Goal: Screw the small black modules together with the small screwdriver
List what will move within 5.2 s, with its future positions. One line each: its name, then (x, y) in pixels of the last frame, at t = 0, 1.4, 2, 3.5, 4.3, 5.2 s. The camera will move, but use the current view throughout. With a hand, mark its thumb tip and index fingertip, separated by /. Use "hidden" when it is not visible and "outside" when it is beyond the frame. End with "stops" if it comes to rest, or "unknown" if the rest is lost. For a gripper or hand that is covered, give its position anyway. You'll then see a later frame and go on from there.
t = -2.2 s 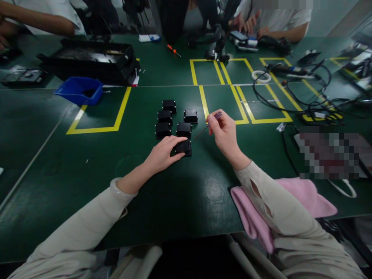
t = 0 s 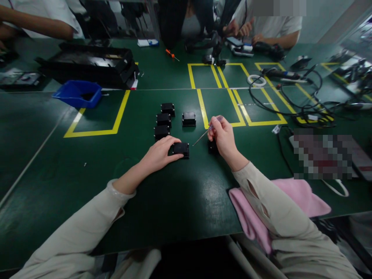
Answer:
small screwdriver with purple handle: (207, 132) (205, 133) (200, 133) stops
left hand: (184, 155)/(181, 146) (178, 154)/(176, 145) (178, 155)/(176, 145) (184, 151)/(182, 141) (184, 147)/(182, 142) (182, 147)/(182, 142)
right hand: (212, 113)/(212, 125) (202, 123)/(206, 128) (199, 127)/(203, 129) stops

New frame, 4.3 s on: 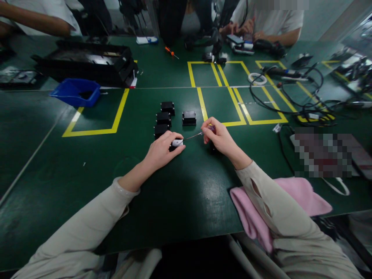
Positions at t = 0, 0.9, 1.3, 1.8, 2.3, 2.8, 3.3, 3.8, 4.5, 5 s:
left hand: (184, 146)/(183, 141) (182, 146)/(183, 141) (175, 139)/(182, 139) stops

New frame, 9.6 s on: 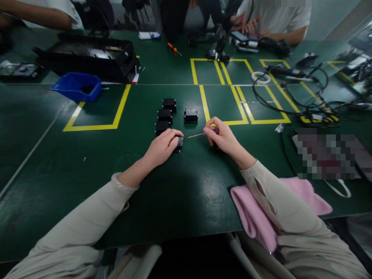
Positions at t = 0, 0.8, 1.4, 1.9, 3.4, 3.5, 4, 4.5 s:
left hand: (178, 138)/(182, 138) (178, 138)/(183, 138) (178, 138)/(182, 138) (178, 137)/(182, 138) (186, 145)/(184, 139) stops

